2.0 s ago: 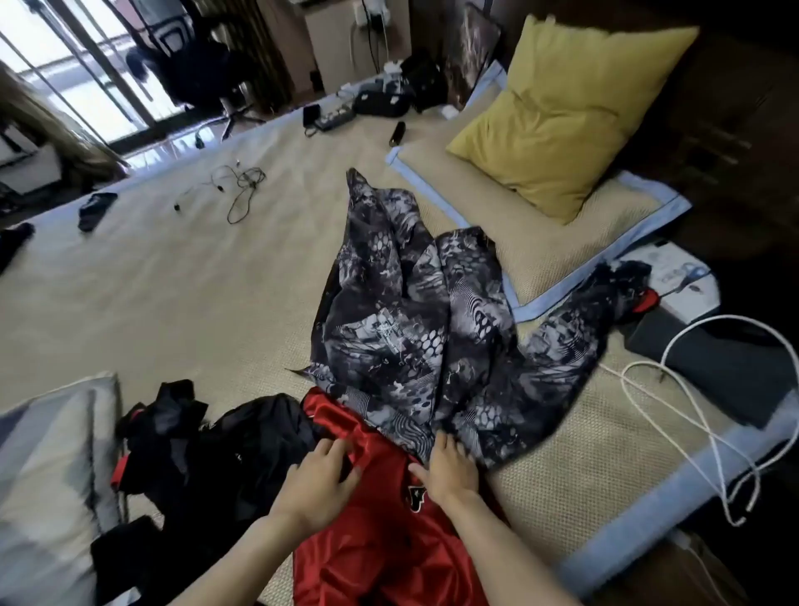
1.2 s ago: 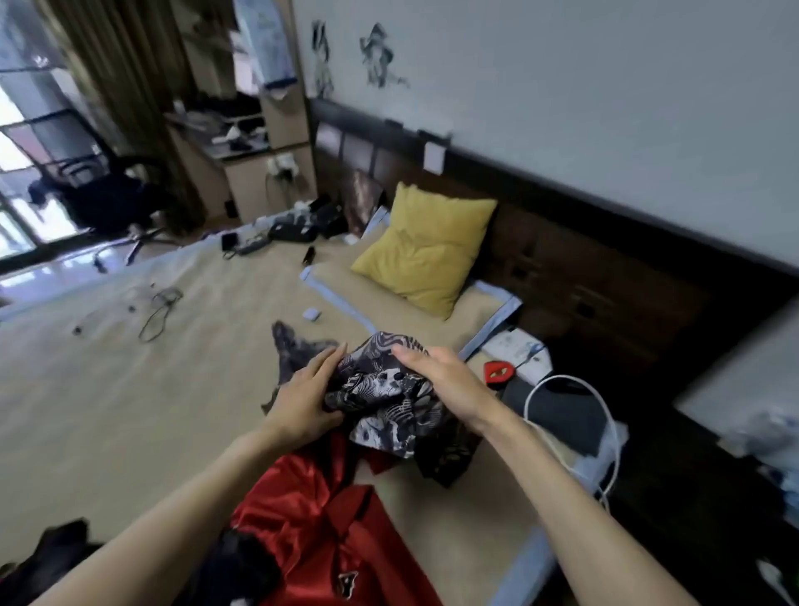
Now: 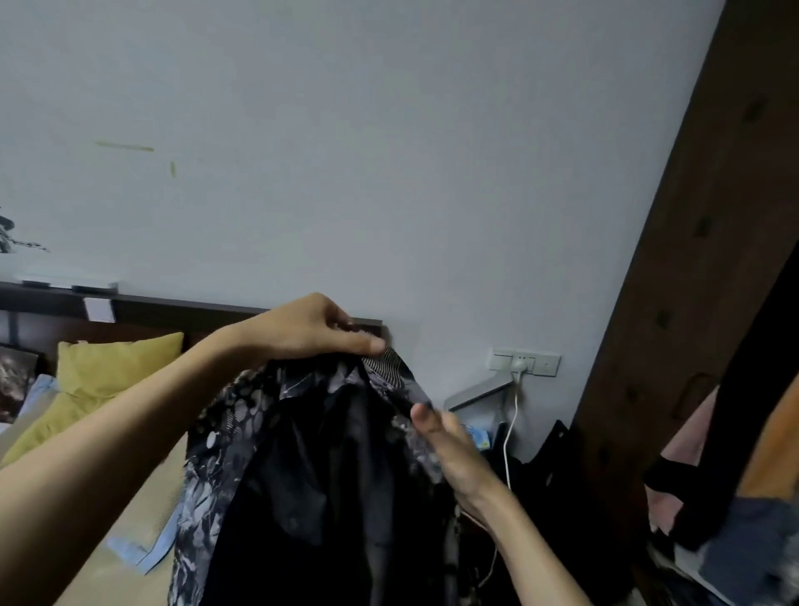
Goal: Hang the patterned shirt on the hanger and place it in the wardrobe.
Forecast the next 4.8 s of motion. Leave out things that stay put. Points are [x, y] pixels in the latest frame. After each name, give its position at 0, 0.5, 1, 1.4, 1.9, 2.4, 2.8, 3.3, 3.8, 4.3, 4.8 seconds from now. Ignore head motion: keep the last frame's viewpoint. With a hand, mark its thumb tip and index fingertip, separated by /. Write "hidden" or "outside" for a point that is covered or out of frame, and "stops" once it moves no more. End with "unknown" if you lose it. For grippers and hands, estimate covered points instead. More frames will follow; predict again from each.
black and grey patterned shirt: [318, 487] [459, 423] [536, 345] [640, 359] outside outside outside [765, 337] [685, 321] [665, 295] [639, 313]
mint green plastic hanger: hidden hidden outside outside outside outside outside outside [773, 314] [746, 272] [744, 284]
left hand: [386, 345]/[347, 357] [481, 317]/[458, 335] [562, 250]/[539, 269] [660, 273]/[648, 286] outside outside outside outside outside/[798, 239] [790, 183]/[771, 199] [744, 219]/[718, 236]
right hand: [393, 415]/[401, 445] [542, 340]/[559, 352] [668, 295]/[659, 321] [763, 297]/outside outside outside outside outside [787, 296]/[785, 325] [773, 265]/[752, 270] [789, 271]/[781, 289]

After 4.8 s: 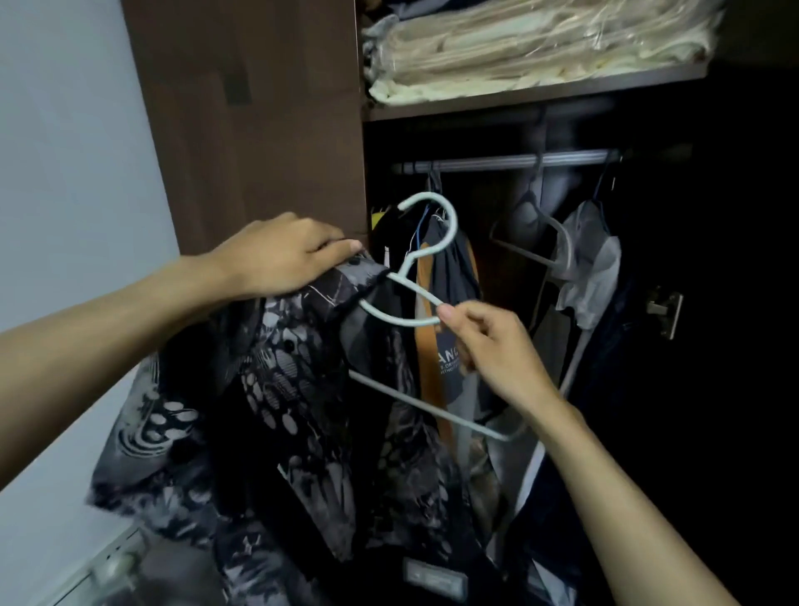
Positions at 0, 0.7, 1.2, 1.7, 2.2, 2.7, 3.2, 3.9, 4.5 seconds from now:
black and grey patterned shirt: [300, 437] [239, 427] [272, 432] [299, 443] [359, 432] [358, 433] [331, 454] [342, 457] [331, 471]
mint green plastic hanger: [399, 331] [353, 285] [274, 302] [343, 321] [368, 295] [379, 295] [372, 303] [392, 307] [394, 318]
left hand: [359, 241]/[333, 272] [299, 212]/[286, 244] [213, 233]/[195, 256] [293, 280]/[270, 293] [320, 261]/[300, 293] [303, 323]/[322, 303] [339, 278]/[303, 283] [329, 275]/[300, 277] [331, 284]/[302, 284]
right hand: [445, 302]/[442, 325] [368, 398]/[369, 397] [430, 272]/[426, 286] [397, 279]/[368, 280] [374, 367]/[375, 324] [380, 353]/[359, 344] [398, 385]/[402, 373] [338, 406]/[333, 398] [300, 428]/[308, 416]

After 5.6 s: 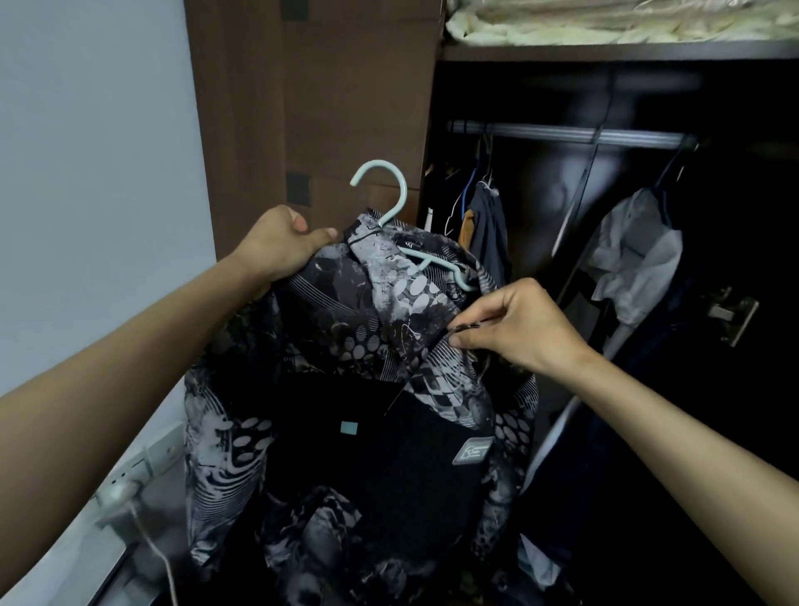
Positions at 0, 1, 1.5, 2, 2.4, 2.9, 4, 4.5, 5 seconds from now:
black and grey patterned shirt: [362, 419] [347, 434] [283, 470] [320, 451] [426, 430] [508, 451] [516, 407] [548, 335] [571, 283]
mint green plastic hanger: [418, 262] [402, 306] [306, 338] [407, 296] [471, 289] [539, 335] [633, 346] [645, 256] [651, 203]
white plastic hanger: [569, 219] [569, 219] [569, 219] [569, 219] [569, 219] [569, 219] [569, 219] [579, 212] [522, 201]
left hand: [335, 226]/[303, 232] [341, 251]/[308, 250] [231, 289]/[221, 318] [237, 239]/[211, 263] [328, 247]/[314, 281] [478, 305]/[495, 318] [602, 233]/[564, 248] [600, 215]/[575, 222] [534, 208]/[522, 225]
right hand: [449, 343]/[450, 330] [428, 289]/[455, 255] [312, 283]/[285, 274] [429, 190]/[411, 242] [498, 172]/[483, 230] [547, 224]/[532, 280] [604, 339]/[585, 352] unknown

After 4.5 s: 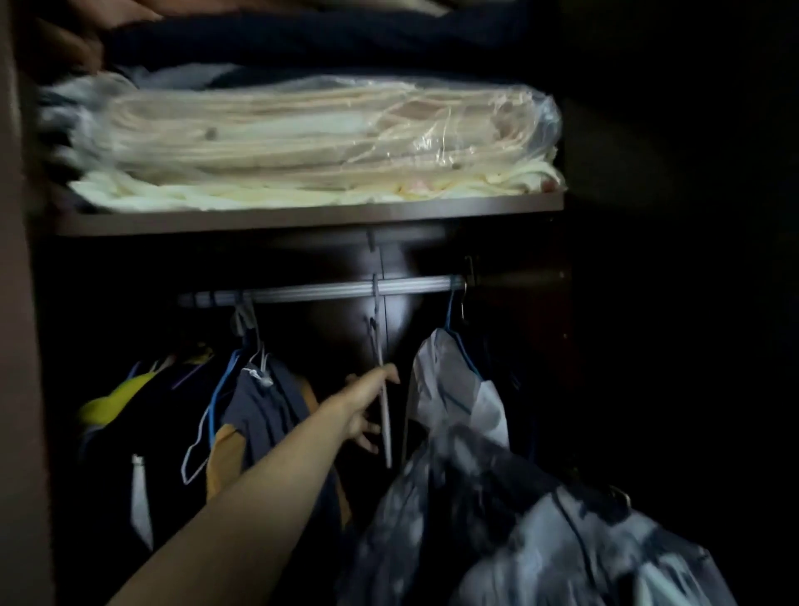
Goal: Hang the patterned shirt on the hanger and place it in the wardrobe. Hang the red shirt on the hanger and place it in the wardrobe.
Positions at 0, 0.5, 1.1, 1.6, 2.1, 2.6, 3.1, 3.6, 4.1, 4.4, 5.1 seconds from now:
black and grey patterned shirt: outside [403, 480] [377, 465] [366, 543] hidden hidden hidden hidden hidden hidden hidden
mint green plastic hanger: [480, 490] [452, 367] [383, 313] [374, 316] hidden hidden hidden hidden hidden hidden hidden
white plastic hanger: [381, 381] [303, 391] [300, 391] [295, 388] hidden hidden hidden hidden hidden hidden hidden
left hand: [406, 378]/[383, 386] [326, 388]/[314, 420] [320, 381]/[318, 406] [320, 444]/[312, 471] unknown

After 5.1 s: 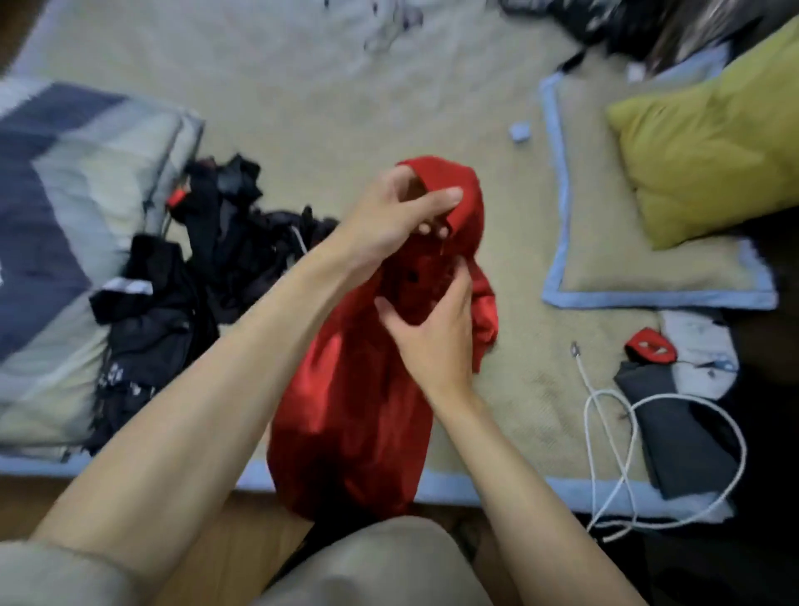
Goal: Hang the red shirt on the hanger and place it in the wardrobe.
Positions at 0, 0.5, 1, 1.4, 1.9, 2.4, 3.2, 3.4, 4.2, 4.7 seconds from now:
red satin shirt: [375, 362] [665, 289] outside outside hidden hidden hidden hidden hidden hidden

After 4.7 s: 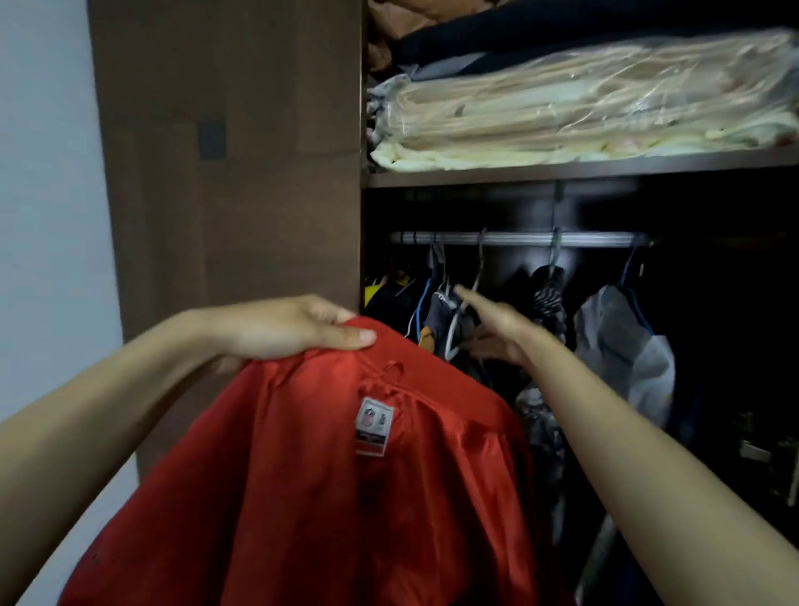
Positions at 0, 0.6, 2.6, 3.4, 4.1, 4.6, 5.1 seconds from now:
red satin shirt: [343, 481] [286, 487] outside outside outside [165, 571] outside
white plastic hanger: [462, 319] [465, 305] [462, 520] [388, 463] [364, 411] [303, 410] [234, 409]
left hand: [371, 341]/[384, 359] [381, 354]/[356, 367] [322, 323]/[296, 342] [345, 332]/[341, 324] [291, 327]/[243, 353] unknown
right hand: [449, 295]/[460, 318] [440, 285]/[432, 300] outside [460, 556]/outside outside/[474, 588] [344, 559]/[362, 553] [434, 407]/[421, 392]

